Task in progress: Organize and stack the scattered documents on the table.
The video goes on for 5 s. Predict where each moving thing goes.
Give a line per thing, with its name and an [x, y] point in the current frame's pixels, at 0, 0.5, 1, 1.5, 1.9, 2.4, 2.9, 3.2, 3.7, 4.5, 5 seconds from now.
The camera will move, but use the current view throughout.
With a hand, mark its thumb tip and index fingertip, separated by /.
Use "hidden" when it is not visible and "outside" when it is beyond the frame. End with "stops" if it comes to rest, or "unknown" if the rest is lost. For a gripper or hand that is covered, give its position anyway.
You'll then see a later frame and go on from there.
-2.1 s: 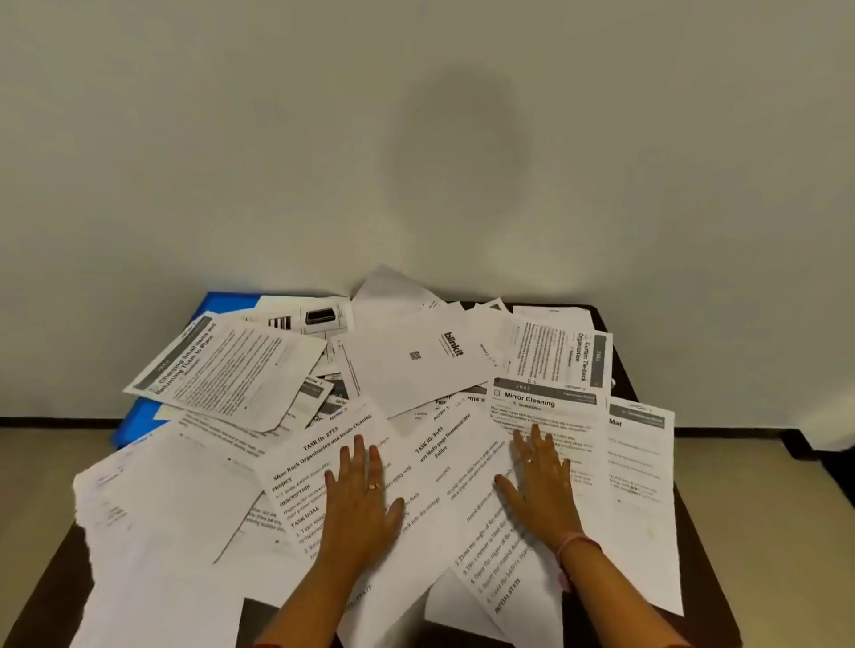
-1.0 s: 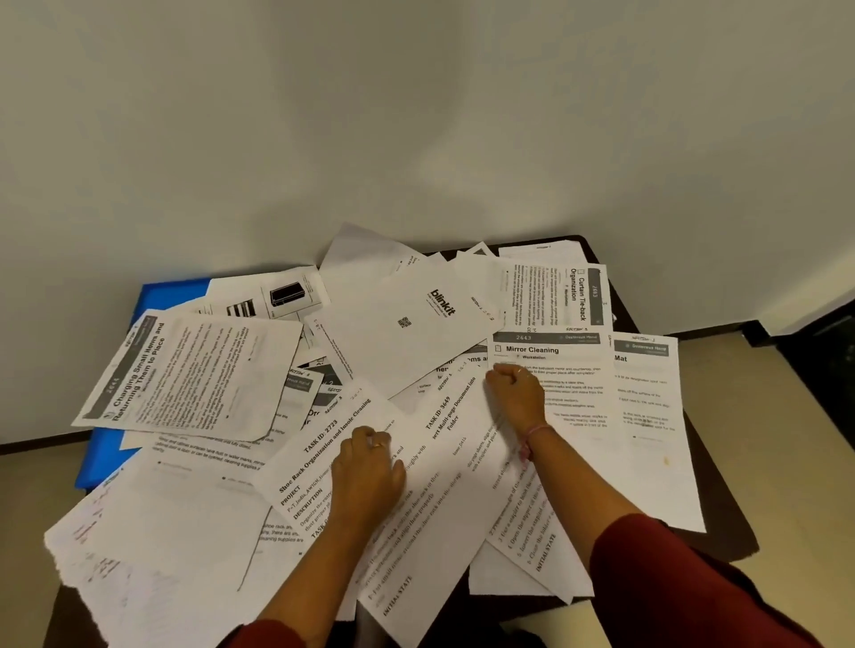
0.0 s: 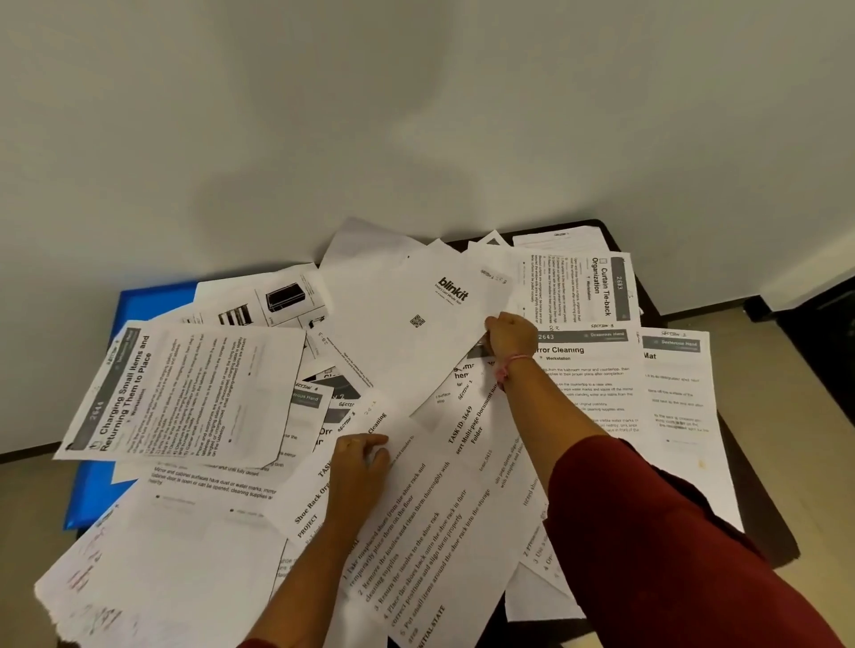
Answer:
white paper with blinkit logo: [417, 323] [479, 287] [494, 411] [488, 547] [480, 550] [476, 540] [490, 522] [498, 509] [483, 467] [427, 428] [434, 448]
Task ID 3649 printed sheet: [494, 448] [494, 448] [494, 448] [494, 448] [494, 448] [534, 452] [541, 367] [539, 332] [483, 262] hidden hidden
left hand: [382, 447]/[386, 435] [374, 420]/[377, 408] [367, 397]/[389, 397] [400, 481]/[396, 469] [384, 495]/[389, 494] [375, 489]/[379, 476] [384, 466]/[391, 457] [395, 444]/[405, 442] [400, 381]/[393, 360] [291, 335]/[294, 335] [312, 345]/[296, 334]
right hand: [488, 326]/[489, 328] [570, 279]/[566, 272] [577, 351]/[570, 348] [536, 456]/[549, 463] [527, 422]/[528, 390] [534, 395]/[526, 391] [604, 329]/[593, 320] [605, 306]/[602, 300] [583, 278]/[576, 268] [537, 329]/[490, 338] [493, 368]/[486, 351]

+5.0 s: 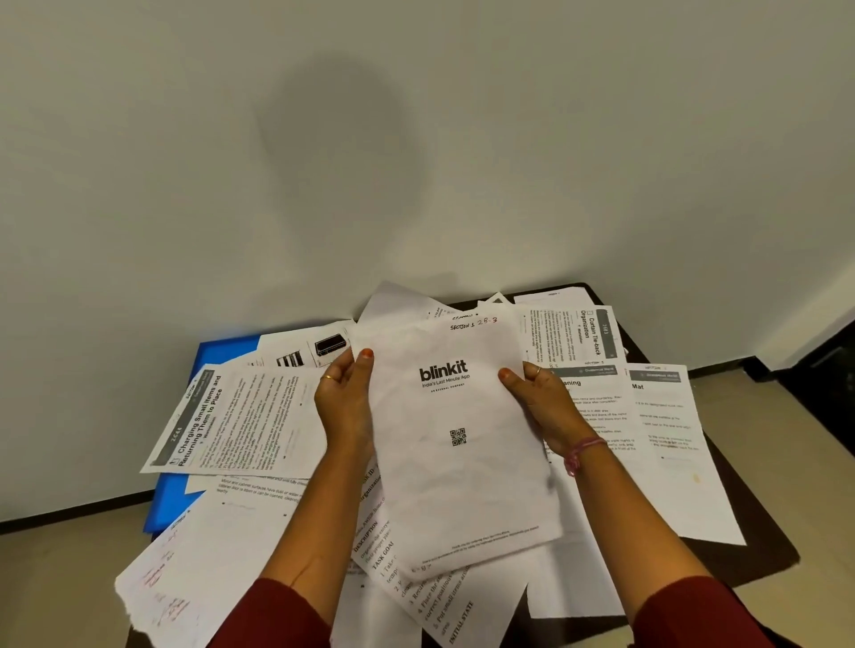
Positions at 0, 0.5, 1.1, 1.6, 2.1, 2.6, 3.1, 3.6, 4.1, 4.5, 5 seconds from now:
white paper with blinkit logo: [458, 441] [475, 452] [538, 473] [578, 478] [576, 470] [570, 452] [522, 449] [448, 465] [413, 485] [386, 508] [385, 514]
Mirror Cleaning sheet: [598, 421] [598, 421] [598, 421] [587, 408] [587, 402] [607, 404] [516, 346] hidden hidden hidden hidden
left hand: [370, 351]/[358, 345] [390, 358]/[391, 358] [480, 423]/[470, 415] [521, 435]/[513, 428] [521, 428]/[519, 431] [507, 415]/[511, 407] [458, 412]/[460, 404] [372, 440]/[370, 429] [335, 462]/[340, 448] [308, 492]/[306, 474] [317, 513]/[325, 504]
right hand: [501, 373]/[495, 361] [519, 387]/[512, 390] [576, 411]/[569, 414] [635, 418]/[638, 411] [639, 410]/[637, 409] [651, 385]/[646, 379] [587, 380]/[580, 373] [502, 416]/[493, 408] [462, 421]/[452, 419] [430, 451]/[427, 455] [435, 485]/[425, 473]

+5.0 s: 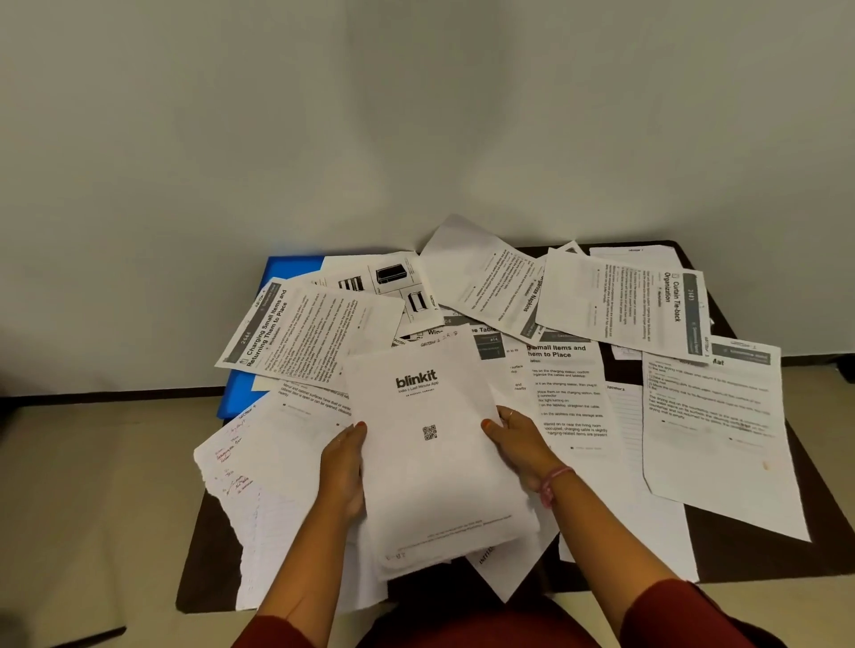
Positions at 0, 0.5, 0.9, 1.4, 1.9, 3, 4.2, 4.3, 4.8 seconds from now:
white paper with blinkit logo: [432, 441] [418, 439] [399, 435] [380, 400] [368, 365] [397, 354] [430, 438] [427, 440] [422, 444]
Charging Small Items sheet: [313, 334] [313, 334] [313, 334] [313, 334] [278, 335] [309, 317] hidden hidden hidden
left hand: [369, 428]/[376, 421] [354, 444]/[354, 426] [335, 444]/[327, 432] [308, 418]/[314, 410] [268, 377]/[269, 375] [280, 326]/[286, 322] [351, 411]/[350, 405] [357, 411]/[352, 405] [361, 423]/[353, 410]
right hand: [483, 424]/[475, 410] [469, 421]/[461, 415] [449, 416]/[443, 407] [425, 381]/[423, 372] [408, 348]/[410, 340] [442, 335]/[439, 328] [479, 422]/[482, 412] [477, 423]/[477, 414] [471, 425]/[481, 414]

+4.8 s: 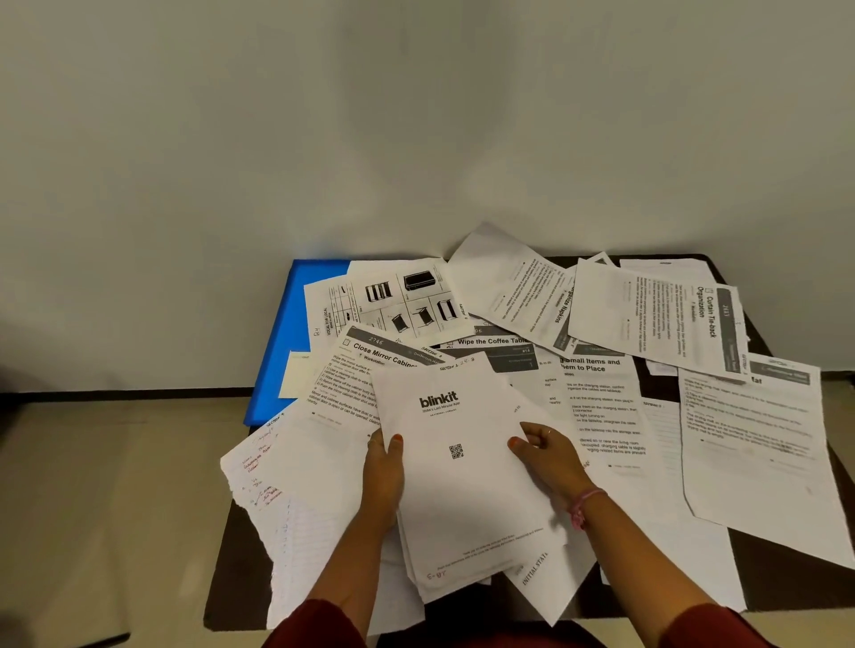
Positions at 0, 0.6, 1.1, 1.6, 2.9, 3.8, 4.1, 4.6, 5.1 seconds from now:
white paper with blinkit logo: [457, 458] [464, 444] [505, 413] [538, 398] [583, 378] [471, 440] [469, 442] [465, 426] [486, 395]
Close Mirror Cabinet sheet: [341, 417] [341, 417] [341, 417] [360, 421] [418, 353] hidden hidden hidden hidden
left hand: [395, 435]/[384, 421] [399, 424]/[390, 410] [356, 414]/[350, 398] [332, 429]/[281, 421] [351, 375]/[351, 369] [400, 460]/[415, 453] [418, 476]/[420, 462] [407, 466]/[404, 441] [358, 406]/[355, 393]
right hand: [509, 440]/[516, 428] [509, 431]/[505, 426] [550, 423]/[549, 413] [576, 420]/[578, 413] [611, 407]/[610, 404] [513, 436]/[512, 425] [508, 438]/[510, 426] [510, 412]/[512, 401] [530, 399]/[529, 385]

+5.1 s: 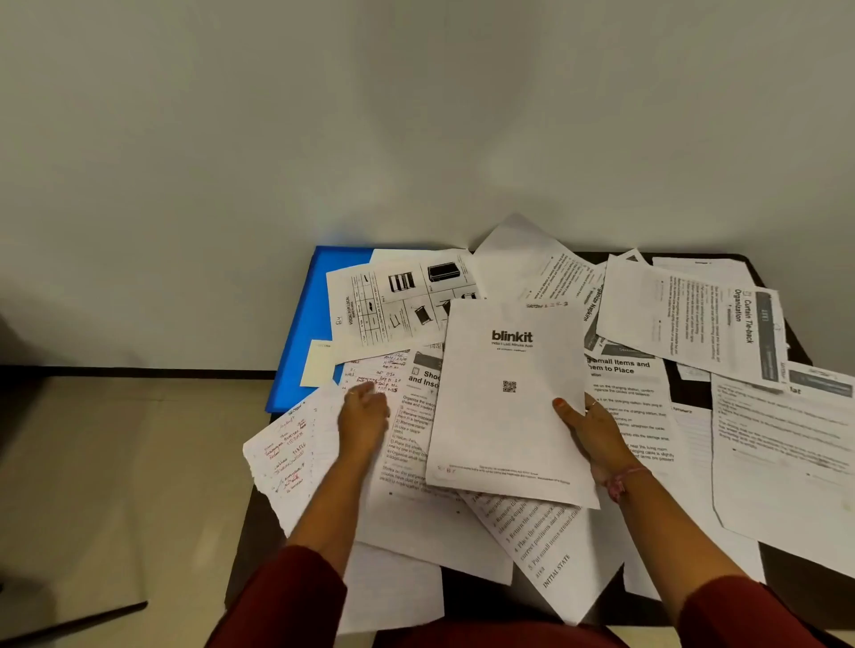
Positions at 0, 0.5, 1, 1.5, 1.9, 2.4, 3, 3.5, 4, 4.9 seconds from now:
white paper with blinkit logo: [510, 393] [530, 368] [554, 371] [607, 369] [641, 387] [627, 407] [650, 399] [604, 405] [566, 422] [506, 436]
sheet with furniture diagrams: [407, 298] [408, 295] [408, 284] [445, 323] [500, 407] [529, 440] [525, 434] [508, 431] [484, 401] hidden
left hand: [380, 398]/[377, 385] [357, 352]/[353, 357] [340, 335]/[345, 332] [443, 391]/[450, 392] [558, 498]/[549, 490] [619, 548]/[626, 558] [467, 448]/[448, 441] [488, 454]/[430, 433] [482, 465]/[443, 442] [457, 444]/[466, 448]
right hand: [557, 399]/[556, 384] [568, 385]/[570, 378] [591, 393]/[593, 383] [639, 403]/[634, 391] [680, 423]/[672, 411] [673, 437]/[662, 426] [680, 433]/[670, 428] [633, 437]/[630, 432] [609, 444]/[610, 432] [552, 433]/[552, 420]

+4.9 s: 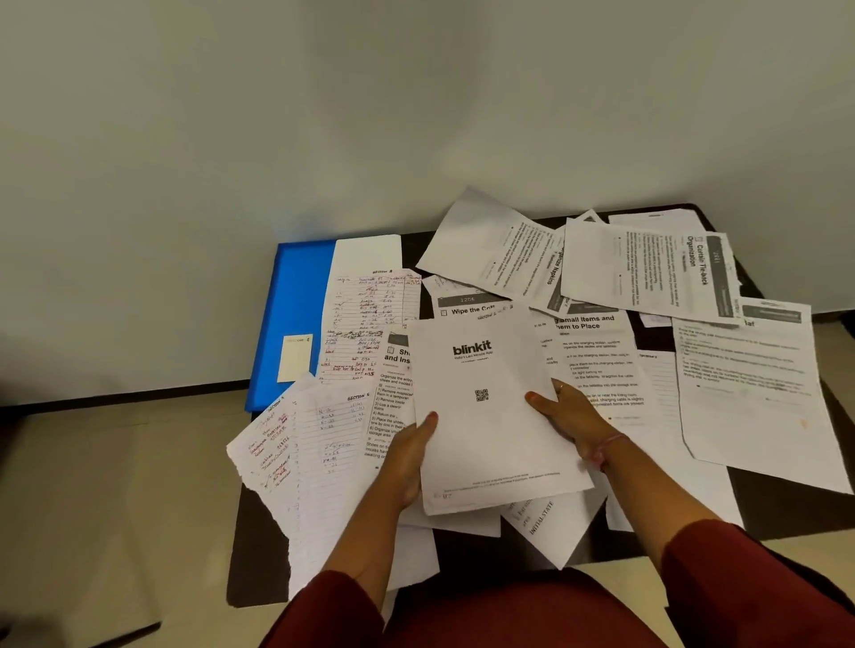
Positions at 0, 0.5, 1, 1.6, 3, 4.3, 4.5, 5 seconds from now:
white paper with blinkit logo: [484, 401] [479, 399] [481, 339] [470, 328] [441, 308] [316, 326] stops
left hand: [436, 415]/[447, 418] [430, 426]/[427, 408] [436, 378]/[409, 351] [434, 337]/[401, 320] [393, 354]/[384, 344] [298, 403]/[287, 393] stops
right hand: [526, 392]/[526, 380] [522, 391]/[527, 370] [539, 347]/[542, 317] [527, 325]/[534, 301] [516, 338]/[498, 326] [424, 331]/[427, 316] [406, 319]/[428, 305] [402, 316]/[413, 322]

